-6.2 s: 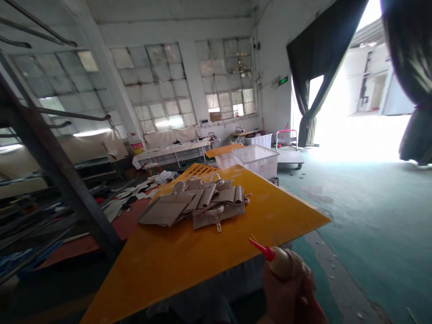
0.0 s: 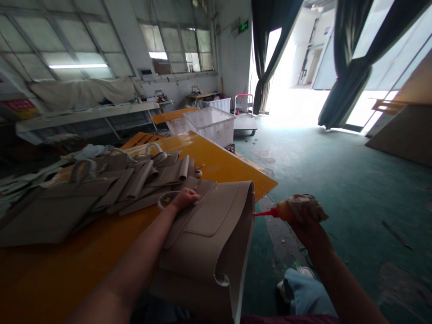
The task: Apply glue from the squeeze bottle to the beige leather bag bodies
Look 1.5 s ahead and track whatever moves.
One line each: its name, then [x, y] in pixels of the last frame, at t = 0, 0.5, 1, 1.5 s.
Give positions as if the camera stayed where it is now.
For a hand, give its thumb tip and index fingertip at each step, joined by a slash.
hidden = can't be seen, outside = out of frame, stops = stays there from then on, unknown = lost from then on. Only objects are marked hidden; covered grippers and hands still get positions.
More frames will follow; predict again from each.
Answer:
glue squeeze bottle with red nozzle: [294, 211] [294, 221] [289, 244] [288, 269]
right hand: [302, 206]/[302, 197] [302, 217]/[302, 205] [300, 241]/[296, 228] [300, 262]/[294, 254]

